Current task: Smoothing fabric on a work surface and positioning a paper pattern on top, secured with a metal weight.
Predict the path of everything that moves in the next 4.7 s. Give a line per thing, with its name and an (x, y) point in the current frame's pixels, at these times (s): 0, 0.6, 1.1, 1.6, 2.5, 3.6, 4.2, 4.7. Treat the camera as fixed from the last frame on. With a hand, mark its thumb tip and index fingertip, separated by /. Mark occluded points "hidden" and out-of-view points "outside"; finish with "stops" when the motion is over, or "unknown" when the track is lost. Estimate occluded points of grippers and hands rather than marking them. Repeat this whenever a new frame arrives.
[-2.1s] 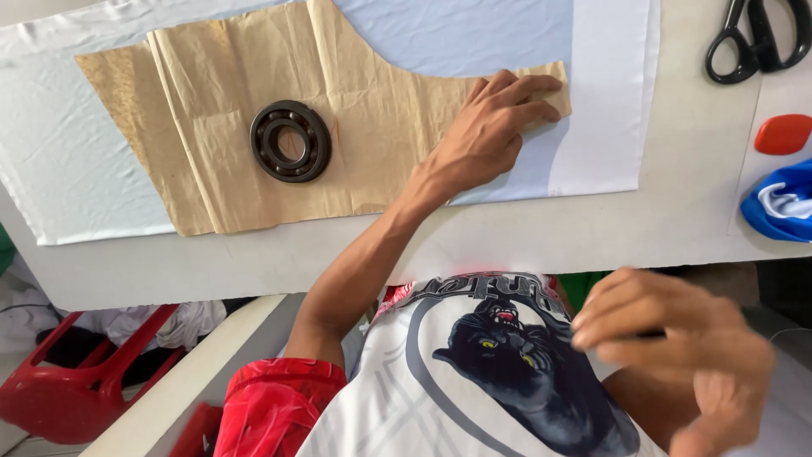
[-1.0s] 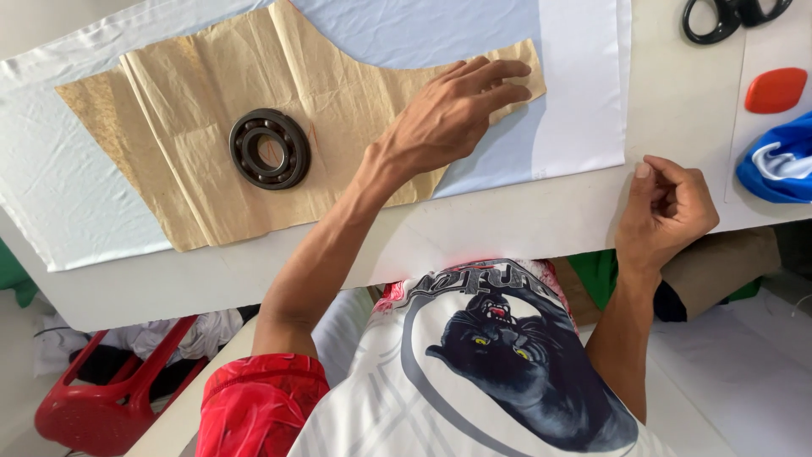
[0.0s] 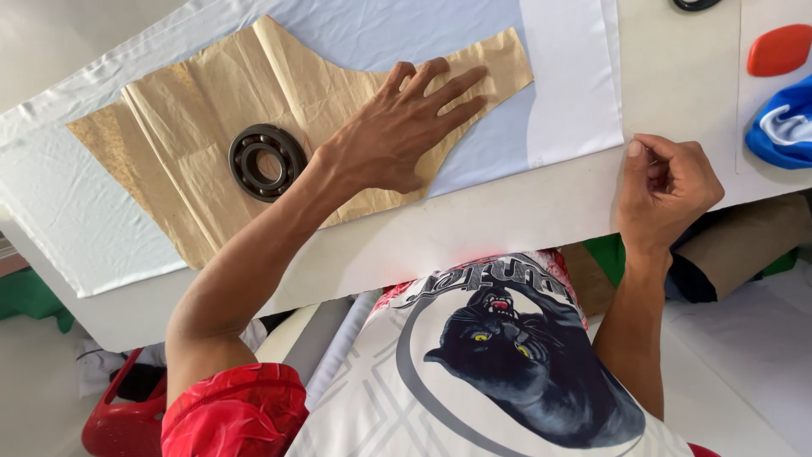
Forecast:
left hand: (418, 173)/(482, 101) (421, 185)/(499, 92) (421, 193)/(501, 89) (427, 194)/(505, 89) (494, 244)/(564, 147) (409, 372)/(448, 356) (398, 384)/(446, 366) (414, 363)/(417, 324)
right hand: (638, 139)/(635, 143) (638, 137)/(634, 141) (639, 135)/(635, 139) (641, 134)/(636, 138) (642, 132)/(639, 134) (649, 131)/(649, 181) (665, 118)/(651, 168) (658, 121)/(651, 159)

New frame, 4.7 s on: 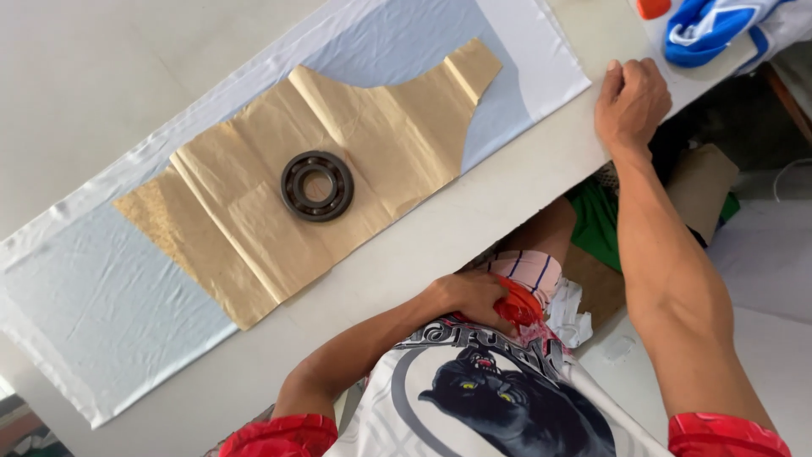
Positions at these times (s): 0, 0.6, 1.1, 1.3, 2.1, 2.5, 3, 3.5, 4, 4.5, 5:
left hand: (514, 333)/(494, 309) (494, 304)/(495, 300) (493, 303)/(503, 300) stops

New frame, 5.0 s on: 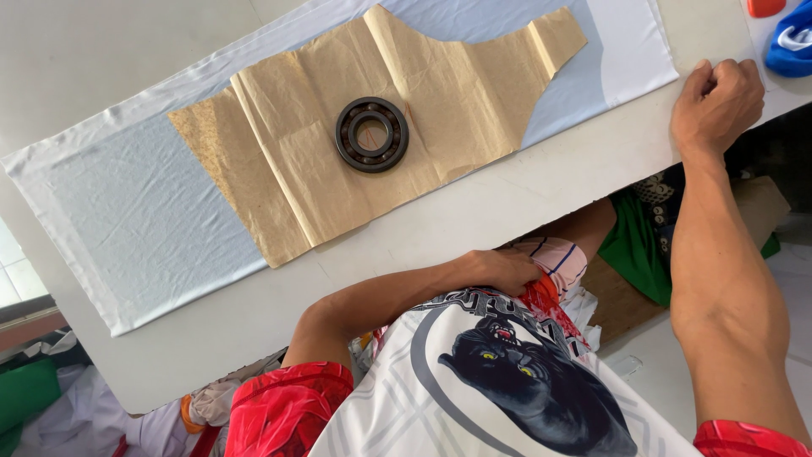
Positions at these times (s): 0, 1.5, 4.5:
left hand: (521, 285)/(527, 286) (534, 288)/(541, 296) (382, 253)/(384, 250)

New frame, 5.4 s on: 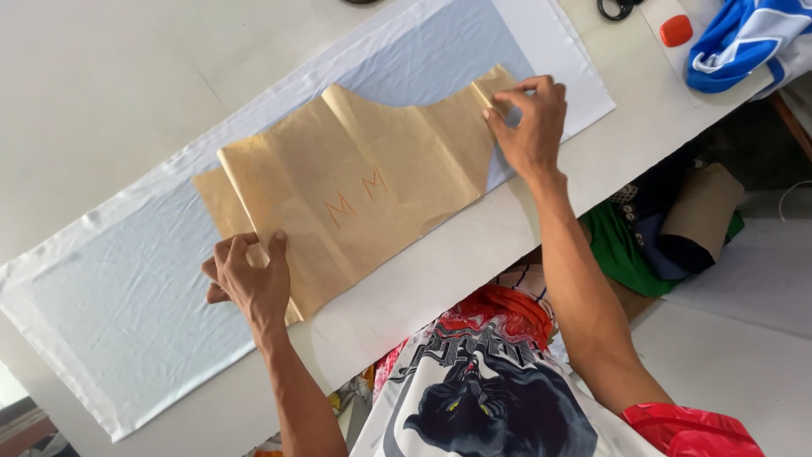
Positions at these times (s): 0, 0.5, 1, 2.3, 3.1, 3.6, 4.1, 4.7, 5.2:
brown paper pattern marked M M: (355, 188) (368, 162) (432, 162) (441, 139) outside outside outside outside outside
left hand: (284, 236)/(263, 244) (273, 214)/(256, 218) (369, 167)/(343, 154) (385, 139)/(358, 113) unknown
right hand: (489, 113)/(499, 100) (572, 128)/(575, 128) (589, 157)/(597, 145) (592, 157)/(589, 139) outside outside outside outside outside

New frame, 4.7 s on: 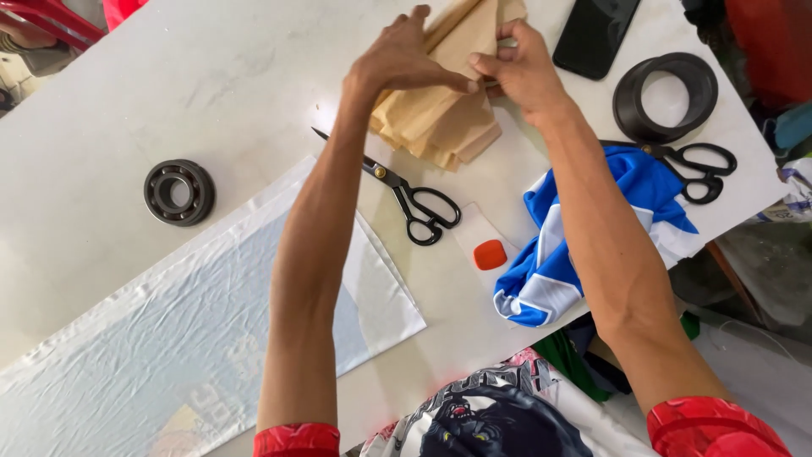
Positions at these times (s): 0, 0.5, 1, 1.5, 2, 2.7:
brown paper pattern marked M M: (444, 83) (487, 48) (405, 98) hidden hidden hidden
pale blue and white printed fabric: (178, 336) (178, 336) (168, 380) (185, 362) (201, 360) (192, 402)
bundle of brown paper patterns: (447, 114) (485, 69) (405, 103) hidden hidden hidden
left hand: (472, 90)/(430, 17) (486, 21)/outside (185, 437)/(156, 442) outside outside outside
right hand: (471, 56)/(486, 42) (513, 107)/(513, 83) (393, 350)/(366, 320) (386, 389)/(380, 381) (397, 379)/(396, 376) (335, 323)/(315, 313)

